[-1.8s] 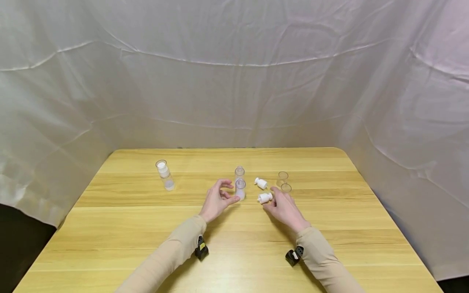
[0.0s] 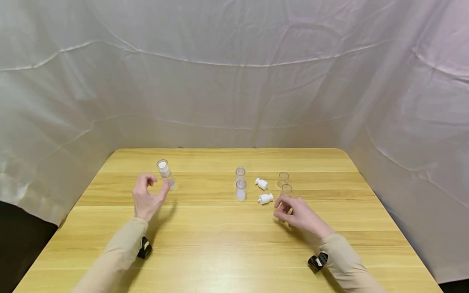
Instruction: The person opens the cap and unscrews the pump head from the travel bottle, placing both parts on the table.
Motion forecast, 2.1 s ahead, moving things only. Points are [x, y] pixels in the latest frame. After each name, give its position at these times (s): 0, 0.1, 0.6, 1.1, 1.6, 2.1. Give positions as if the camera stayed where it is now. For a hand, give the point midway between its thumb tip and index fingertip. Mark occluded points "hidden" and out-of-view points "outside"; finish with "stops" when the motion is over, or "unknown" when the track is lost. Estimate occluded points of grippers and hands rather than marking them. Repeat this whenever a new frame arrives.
clear travel bottle body: [169, 181] [169, 181] [169, 181] [168, 182] [177, 186] [216, 202]
clear plastic cap: [163, 166] [163, 166] [163, 166] [163, 166] [172, 170] [215, 187]
white pump head: [163, 168] [163, 168] [163, 168] [164, 169] [173, 173] [215, 189]
left hand: [164, 180] [160, 175] [169, 175] [173, 176] [182, 180] [222, 199]
right hand: [276, 212] [276, 212] [273, 211] [273, 211] [273, 211] [263, 202]

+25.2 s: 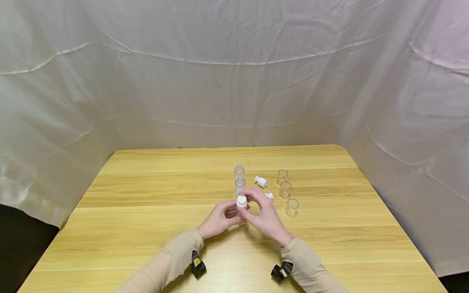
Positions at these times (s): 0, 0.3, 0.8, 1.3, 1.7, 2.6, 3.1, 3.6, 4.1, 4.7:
white pump head: [241, 202] [242, 202] [242, 201] [242, 202] [241, 202] [242, 202] [242, 201] [243, 200] [251, 192] hidden
right hand: [240, 202] [239, 202] [239, 202] [238, 202] [239, 202] [238, 202] [239, 201] [241, 200] [252, 192] unknown

